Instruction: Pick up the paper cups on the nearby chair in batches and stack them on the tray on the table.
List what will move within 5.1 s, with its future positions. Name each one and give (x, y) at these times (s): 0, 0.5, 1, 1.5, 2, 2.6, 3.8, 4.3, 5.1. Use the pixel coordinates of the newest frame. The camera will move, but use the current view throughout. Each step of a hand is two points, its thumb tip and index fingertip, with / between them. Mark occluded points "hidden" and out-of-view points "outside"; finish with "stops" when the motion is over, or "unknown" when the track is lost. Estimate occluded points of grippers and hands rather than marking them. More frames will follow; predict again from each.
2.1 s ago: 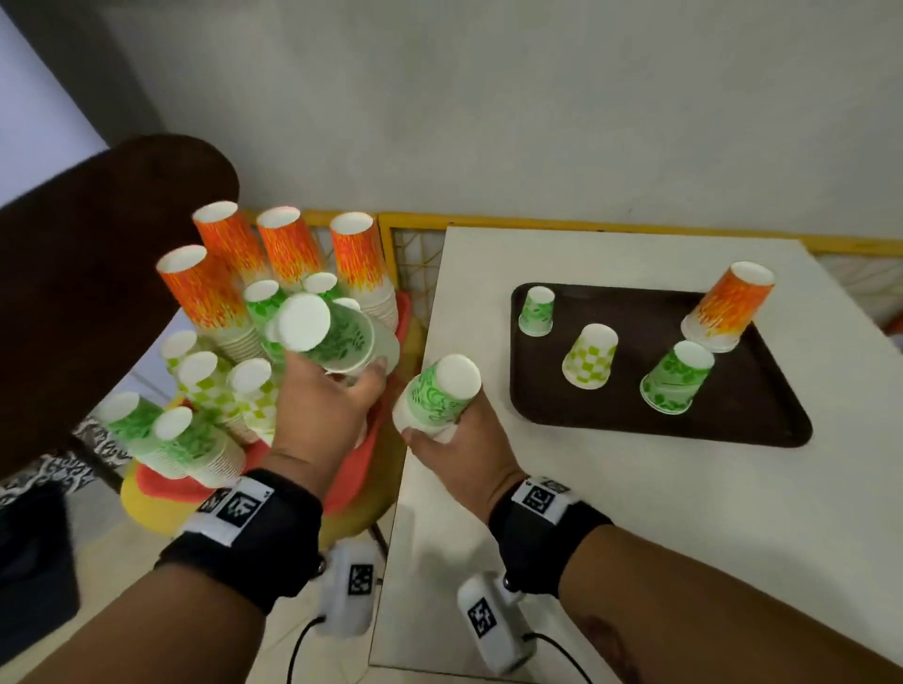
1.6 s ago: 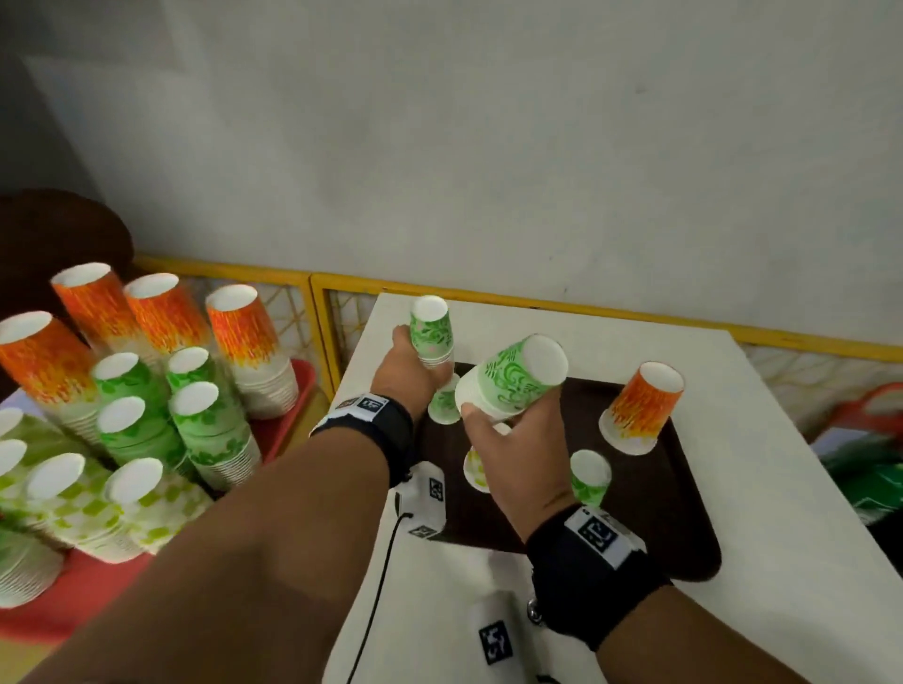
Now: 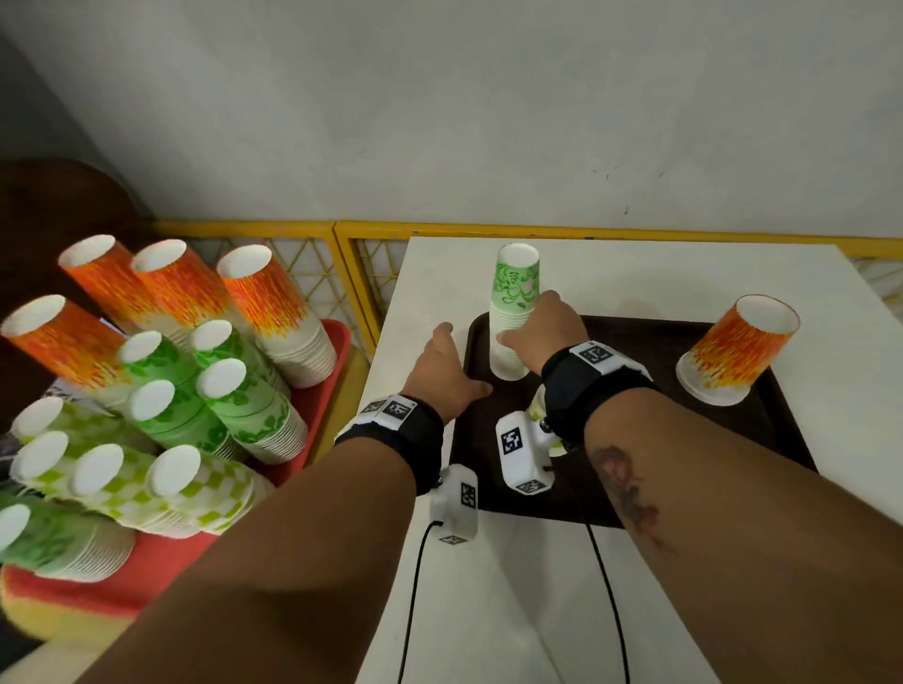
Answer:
green swirl paper cup stack: (515, 289) (514, 317) stops
green swirl paper cup stack: (59, 543) (59, 543) (59, 543) hidden hidden (70, 556) (448, 328) (665, 288) (555, 85)
green swirl paper cup stack: outside outside outside outside outside (8, 510) (313, 149) (562, 198) (525, 242)
left hand: (489, 389)/(447, 327) (331, 569)/(322, 536) unknown
right hand: (497, 336)/(534, 308) (378, 426)/(417, 359) unknown

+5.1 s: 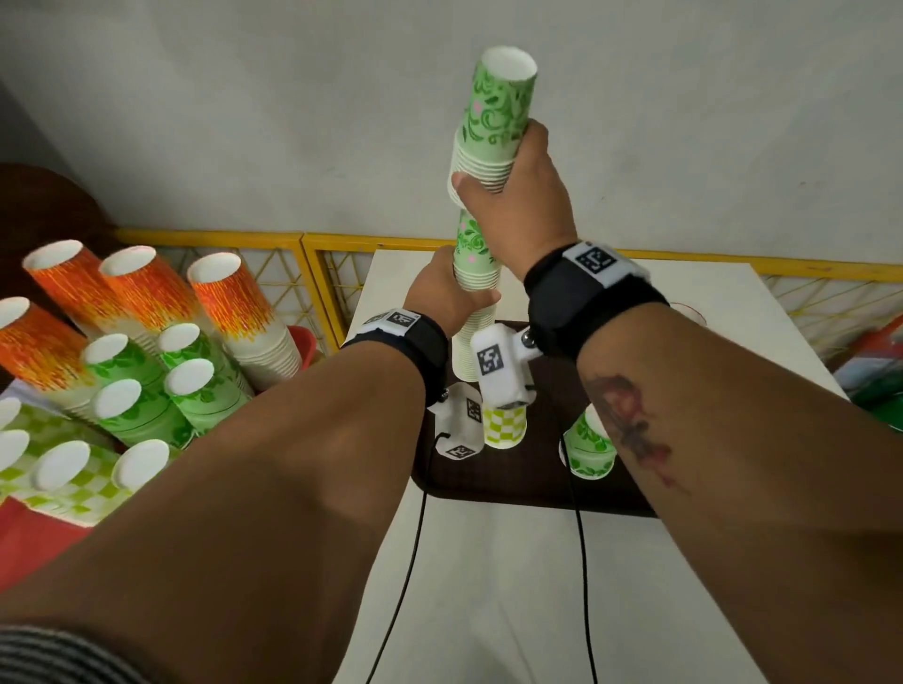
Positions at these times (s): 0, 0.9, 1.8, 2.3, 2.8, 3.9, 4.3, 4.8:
green swirl paper cup stack: (491, 124) (479, 211) (480, 201) stops
green swirl paper cup stack: (476, 254) (467, 283) (476, 271) stops
checkered paper cup stack: (147, 467) (147, 467) (147, 467) hidden hidden (208, 486) (217, 461) (490, 376)
checkered paper cup stack: (76, 482) (76, 482) (76, 482) (76, 482) (76, 482) (111, 474) (119, 449) (322, 433)
left hand: (497, 292)/(466, 260) (489, 309)/(458, 277) unknown
right hand: (460, 172)/(505, 138) (460, 253)/(494, 231) unknown

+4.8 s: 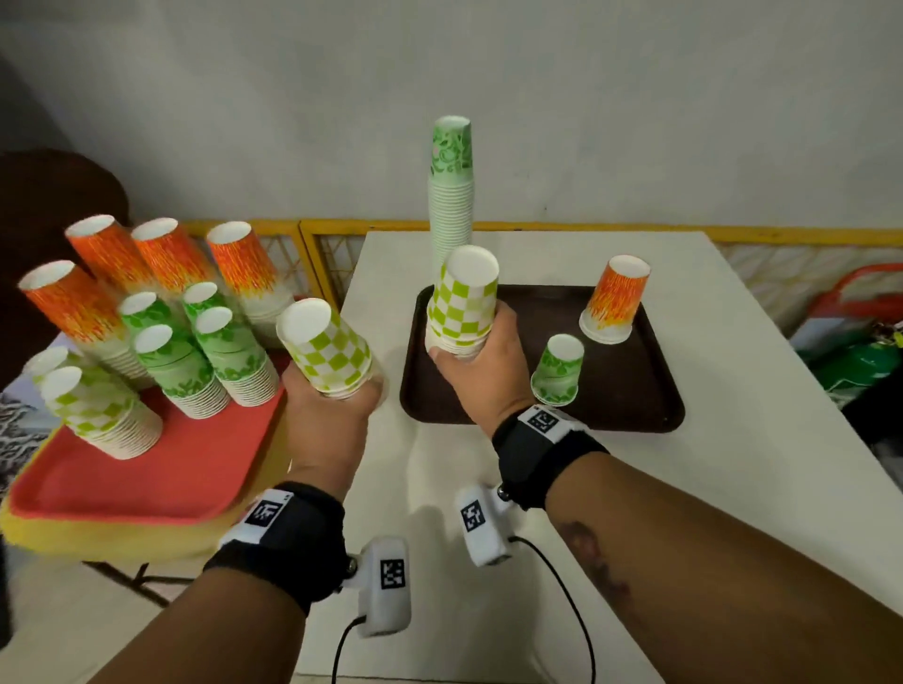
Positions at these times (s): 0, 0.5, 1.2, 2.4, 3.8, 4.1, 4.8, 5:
checkered paper cup stack: (463, 300) (483, 325) (490, 364) (479, 353) stops
checkered paper cup stack: (327, 348) (370, 231) (497, 284) (487, 304) stops
checkered paper cup stack: (99, 410) (99, 410) (99, 410) (99, 410) hidden hidden (154, 403) (148, 409)
checkered paper cup stack: (54, 369) (54, 369) (54, 369) (54, 369) (54, 369) (54, 369) (83, 376) (77, 379)
left hand: (379, 379)/(330, 354) (431, 268)/(375, 237) (515, 317)/(483, 295) unknown
right hand: (431, 347)/(476, 309) (459, 358)/(490, 335) (459, 382)/(500, 341) unknown

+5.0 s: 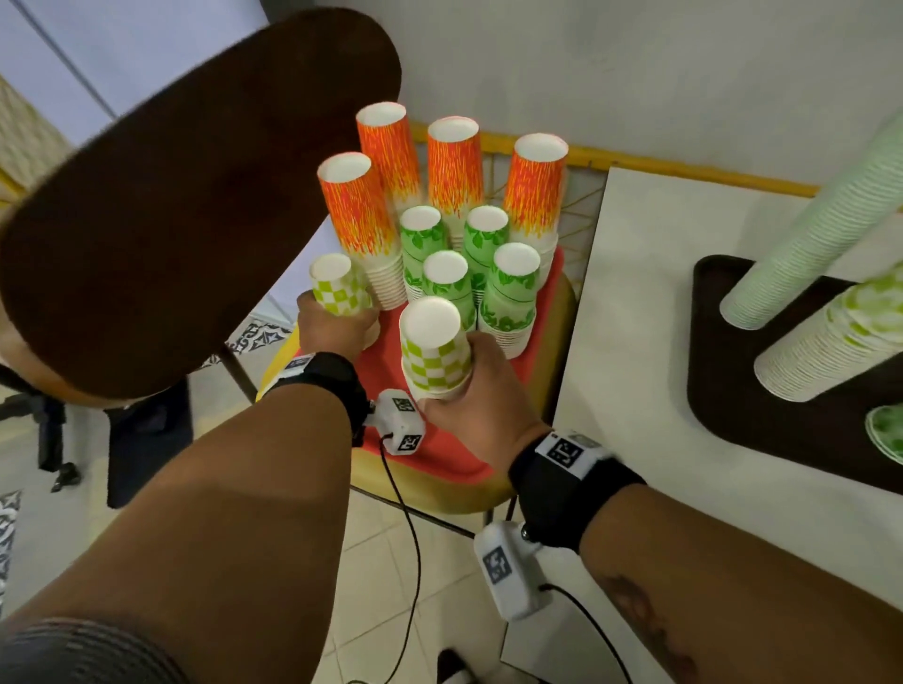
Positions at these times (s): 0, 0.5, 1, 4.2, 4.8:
checkered paper cup stack: (435, 348) (547, 322) outside hidden outside
checkered paper cup stack: (340, 289) (335, 244) outside hidden outside
green leaf paper cup stack: (511, 296) (511, 296) (511, 296) hidden (549, 279)
left hand: (377, 302)/(328, 295) (389, 253)/(353, 249) outside unknown
right hand: (418, 398)/(450, 347) (503, 374)/(545, 315) outside unknown

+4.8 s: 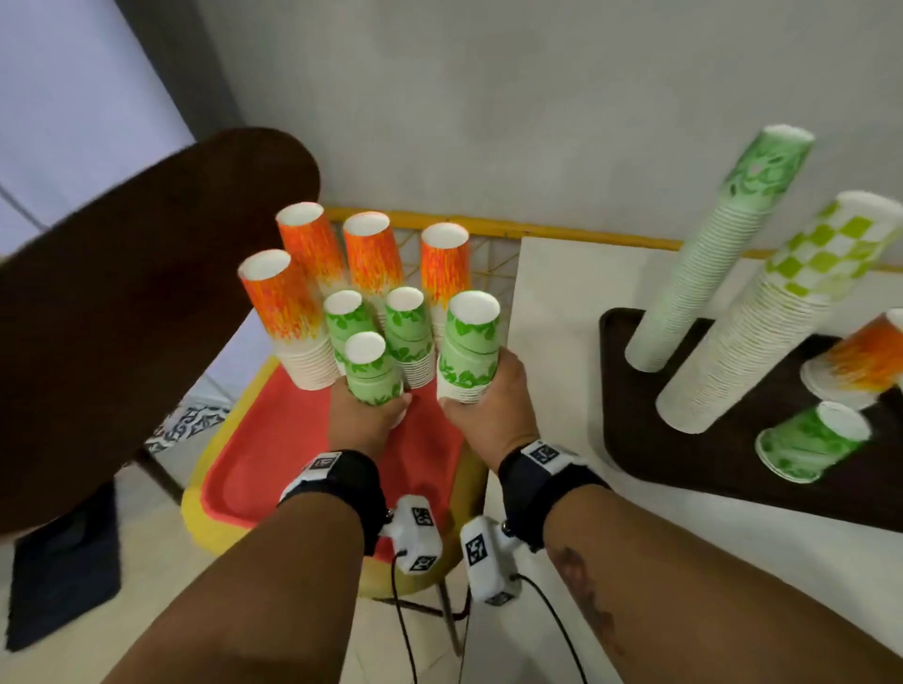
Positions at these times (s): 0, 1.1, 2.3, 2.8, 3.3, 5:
green leaf paper cup stack: (468, 347) outside (806, 434) (783, 427) stops
green leaf paper cup stack: (372, 371) outside (877, 365) (885, 371) stops
left hand: (410, 400)/(374, 382) outside (886, 413)/(835, 367) (892, 468)/(798, 382) unknown
right hand: (439, 395)/(480, 346) (847, 414)/(902, 382) (797, 446)/(864, 409) (803, 468)/(820, 455) unknown

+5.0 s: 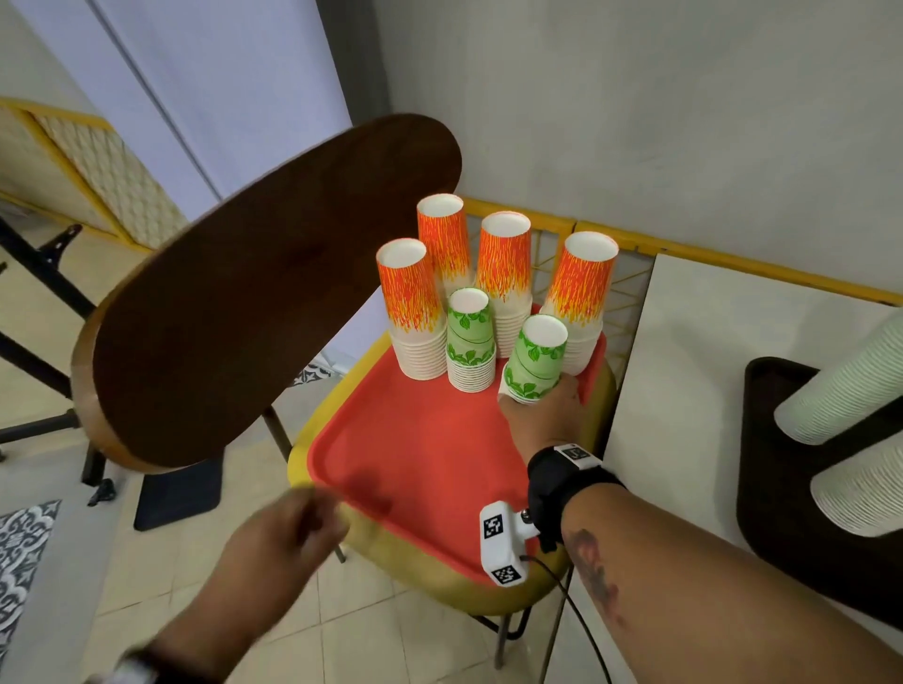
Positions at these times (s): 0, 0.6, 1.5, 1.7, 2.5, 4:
green leaf paper cup stack: hidden (594, 364) (614, 353) (769, 327) outside outside
green leaf paper cup stack: (470, 338) (475, 330) (511, 316) (547, 328) outside outside

